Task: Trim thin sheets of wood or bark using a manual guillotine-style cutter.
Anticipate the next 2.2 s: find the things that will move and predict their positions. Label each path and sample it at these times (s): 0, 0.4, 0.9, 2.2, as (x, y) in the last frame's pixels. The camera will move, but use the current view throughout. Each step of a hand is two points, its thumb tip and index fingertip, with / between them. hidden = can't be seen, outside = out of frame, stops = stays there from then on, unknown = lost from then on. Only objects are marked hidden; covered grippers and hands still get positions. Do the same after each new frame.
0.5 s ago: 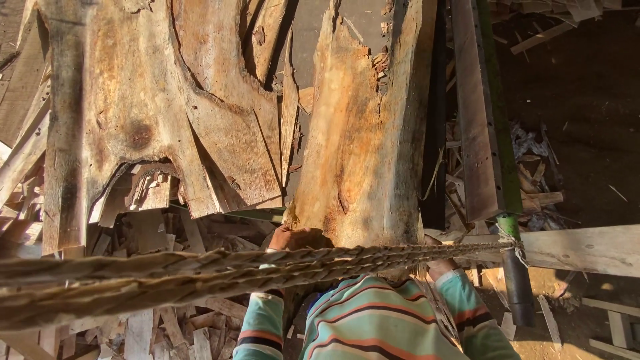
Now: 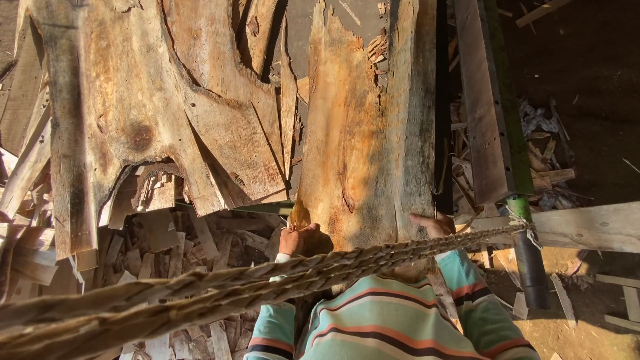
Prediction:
orange-streaked wood veneer sheet: (366, 145) (368, 150) (364, 73) (398, 158)
left hand: (311, 229)/(311, 228) (309, 228)/(306, 227) (348, 178)/(355, 160) (331, 200)/(330, 201)
right hand: (414, 215)/(416, 221) (408, 218)/(413, 215) (332, 159)/(343, 146) (434, 272)/(452, 264)

